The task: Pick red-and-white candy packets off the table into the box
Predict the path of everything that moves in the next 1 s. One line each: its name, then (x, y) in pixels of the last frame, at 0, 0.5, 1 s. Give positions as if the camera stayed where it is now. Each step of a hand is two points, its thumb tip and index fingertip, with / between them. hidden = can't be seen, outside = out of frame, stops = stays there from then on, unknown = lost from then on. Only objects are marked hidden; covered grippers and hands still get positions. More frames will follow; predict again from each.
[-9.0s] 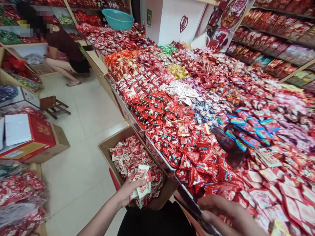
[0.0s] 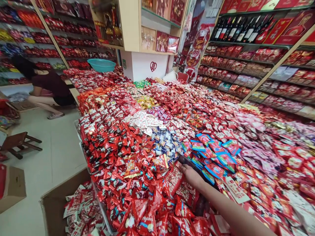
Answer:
right hand: (185, 174)/(179, 167) (186, 174)/(180, 175) (118, 216)/(122, 203)

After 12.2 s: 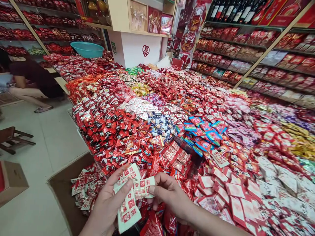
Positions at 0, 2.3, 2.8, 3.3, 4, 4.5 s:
handful of red-and-white candy packets: (127, 200) hidden hidden (109, 208) (109, 193) hidden
red-and-white candy packet: hidden hidden hidden (122, 185) (182, 151) (181, 157)
right hand: (149, 188)/(155, 191) (156, 176)/(155, 168) unknown

